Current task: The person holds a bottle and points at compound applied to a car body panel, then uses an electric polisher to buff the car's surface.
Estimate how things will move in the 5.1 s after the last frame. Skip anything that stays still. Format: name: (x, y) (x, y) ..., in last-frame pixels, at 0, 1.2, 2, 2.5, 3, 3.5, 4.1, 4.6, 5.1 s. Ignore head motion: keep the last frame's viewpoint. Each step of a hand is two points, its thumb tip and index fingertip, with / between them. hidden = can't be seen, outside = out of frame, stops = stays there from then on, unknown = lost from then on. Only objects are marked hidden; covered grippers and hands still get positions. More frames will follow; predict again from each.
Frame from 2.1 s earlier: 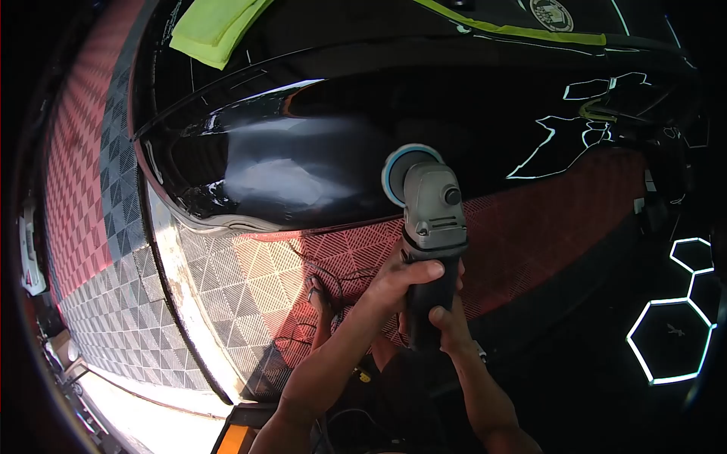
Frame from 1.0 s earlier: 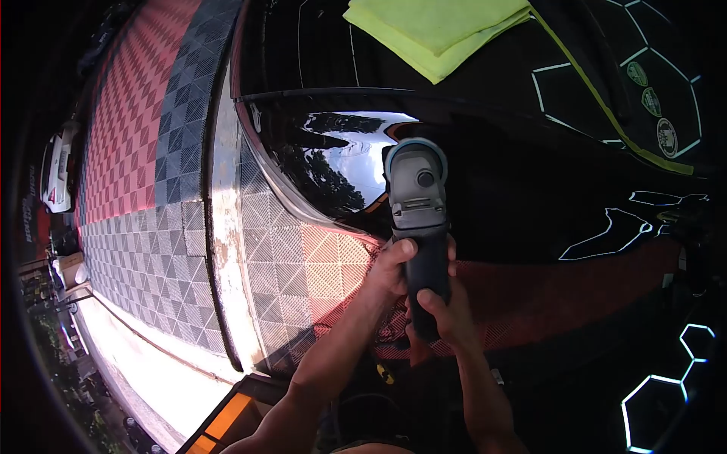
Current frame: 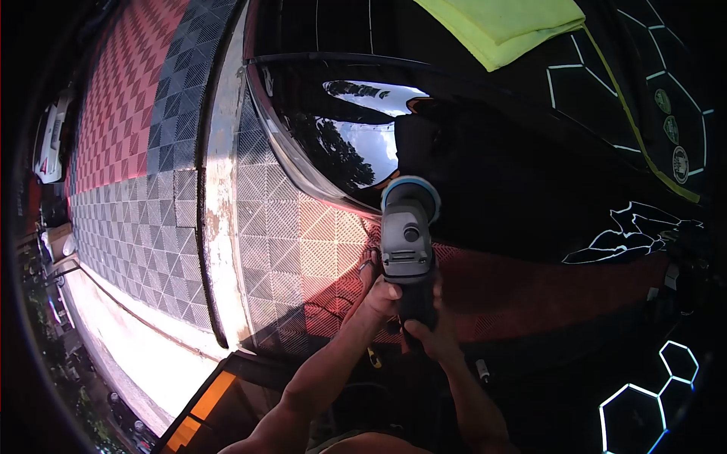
grey and black electric polisher with blue pad: (408, 263) (474, 286) (397, 249) (488, 259) (414, 204) (426, 207) (381, 244) (446, 219) (505, 223)
left hand: (393, 297)/(435, 262) (460, 319)/(488, 280) (379, 273)/(419, 247) (479, 289)/(495, 266) (400, 222)/(444, 205) (410, 225)/(452, 207) (361, 270)/(412, 236) (436, 247)/(478, 219) (507, 251)/(533, 213)
right hand: (406, 326)/(427, 293) (470, 338)/(475, 308) (410, 303)/(411, 296) (467, 324)/(455, 293) (424, 276)/(421, 270) (424, 280)/(430, 263) (383, 310)/(405, 282) (447, 293)/(456, 261) (506, 290)/(503, 259)

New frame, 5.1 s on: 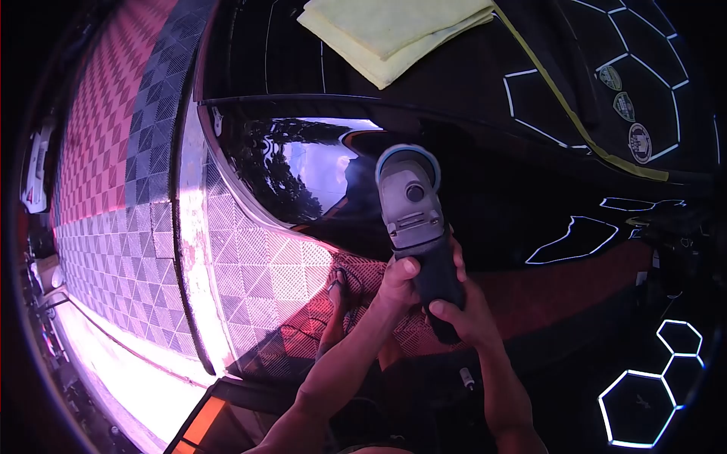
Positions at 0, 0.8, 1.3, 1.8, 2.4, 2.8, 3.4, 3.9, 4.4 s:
grey and black electric polisher with blue pad: (417, 237) (414, 238) (456, 260) (476, 278) (435, 306) (381, 301) (407, 309) (371, 296) (407, 305)
left hand: (403, 266)/(446, 223) (406, 264)/(446, 228) (452, 287)/(480, 256) (482, 306)/(501, 281) (432, 341)/(458, 306) (364, 332)/(403, 301) (382, 348)/(405, 314) (345, 335)/(369, 289) (383, 336)/(410, 309)
right hand: (427, 304)/(431, 272) (431, 300)/(429, 284) (451, 325)/(446, 305) (465, 338)/(458, 312) (419, 361)/(431, 331) (378, 353)/(390, 322) (374, 351)/(384, 316) (344, 343)/(360, 308) (374, 345)/(388, 304)

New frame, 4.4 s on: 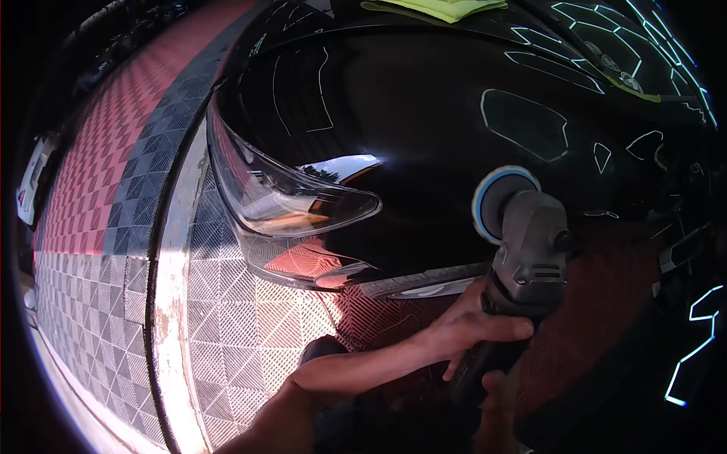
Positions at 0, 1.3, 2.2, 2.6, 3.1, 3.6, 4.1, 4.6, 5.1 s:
grey and black electric polisher with blue pad: (525, 281) (465, 298) (529, 295) (564, 303) (446, 304) (457, 295) (444, 282) (438, 299) (386, 272)
left hand: (517, 335)/(530, 290) (452, 335)/(487, 307) (537, 329)/(540, 305) (580, 320)/(574, 304) (432, 330)/(470, 294) (451, 309)/(483, 294) (439, 291)/(477, 281) (434, 318)/(471, 300) (378, 283)/(428, 270)
right hand: (485, 380)/(475, 322) (442, 374)/(430, 353) (503, 361)/(469, 329) (546, 353)/(507, 322) (426, 368)/(409, 345) (439, 362)/(416, 345) (440, 359)/(419, 339) (433, 371)/(416, 351) (398, 348)/(385, 337)

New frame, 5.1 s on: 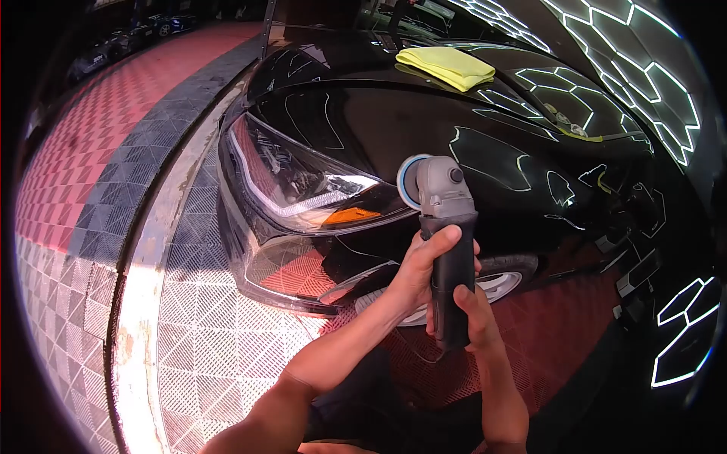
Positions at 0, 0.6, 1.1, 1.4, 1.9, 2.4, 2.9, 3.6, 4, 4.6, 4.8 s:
grey and black electric polisher with blue pad: (448, 233) (517, 230) (558, 240) (519, 240) (485, 268) (493, 273) (504, 268) (494, 262) (442, 271) (497, 261) (542, 264)
left hand: (455, 229)/(470, 234) (531, 207)/(531, 226) (573, 214)/(569, 231) (526, 220)/(530, 238) (488, 274)/(498, 266) (494, 277)/(507, 281) (511, 273)/(516, 276) (504, 264)/(507, 262) (452, 298)/(463, 282) (512, 280)/(510, 265) (556, 268)/(545, 264)
right hand: (464, 284)/(436, 299) (537, 265)/(498, 280) (574, 263)/(540, 276) (536, 277)/(499, 293) (482, 322)/(459, 322) (490, 325)/(463, 324) (502, 321)/(472, 319) (492, 313)/(459, 307) (433, 324)/(414, 310) (487, 309)/(460, 300) (541, 299)/(501, 291)

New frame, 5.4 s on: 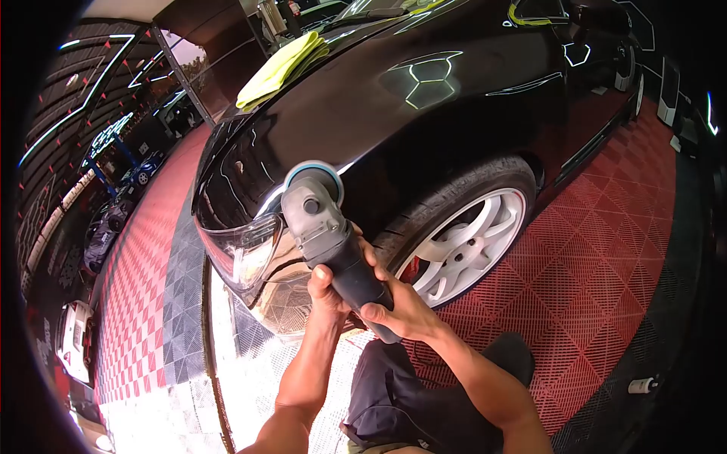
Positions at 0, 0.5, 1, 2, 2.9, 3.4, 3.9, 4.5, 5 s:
grey and black electric polisher with blue pad: (331, 247) (342, 257) (290, 253) (327, 221) (349, 190) (285, 159) (266, 144) (257, 201) (366, 96)
left hand: (320, 275)/(358, 228) (336, 288)/(368, 244) (248, 268)/(315, 232) (271, 206)/(341, 191) (301, 155)/(361, 163) (243, 130)/(296, 127) (239, 132)/(288, 129) (222, 177)/(277, 171) (343, 66)/(391, 87)
right hand: (361, 312)/(365, 273) (364, 322)/(378, 279) (325, 327)/(342, 292) (326, 308)/(382, 285) (369, 233)/(402, 262) (297, 191)/(332, 222) (268, 140)/(293, 189) (269, 227)/(313, 247) (381, 95)/(395, 153)

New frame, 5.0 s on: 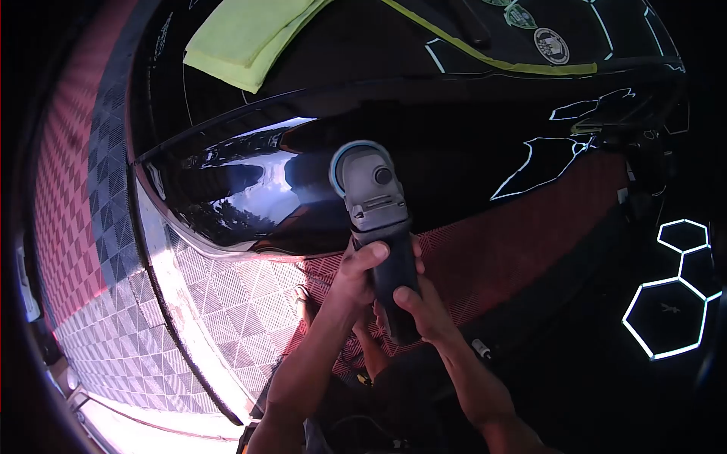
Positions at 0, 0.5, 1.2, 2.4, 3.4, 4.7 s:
grey and black electric polisher with blue pad: (379, 228) (357, 239) (303, 269) (446, 278) (352, 294) (270, 247)
left hand: (377, 249)/(405, 215) (358, 262)/(396, 228) (289, 296)/(332, 252) (455, 313)/(458, 280) (341, 333)/(368, 284) (248, 270)/(292, 225)
right hand: (394, 293)/(380, 287) (387, 300)/(388, 281) (331, 324)/(340, 295) (455, 334)/(429, 307) (366, 348)/(368, 326) (294, 306)/(306, 273)

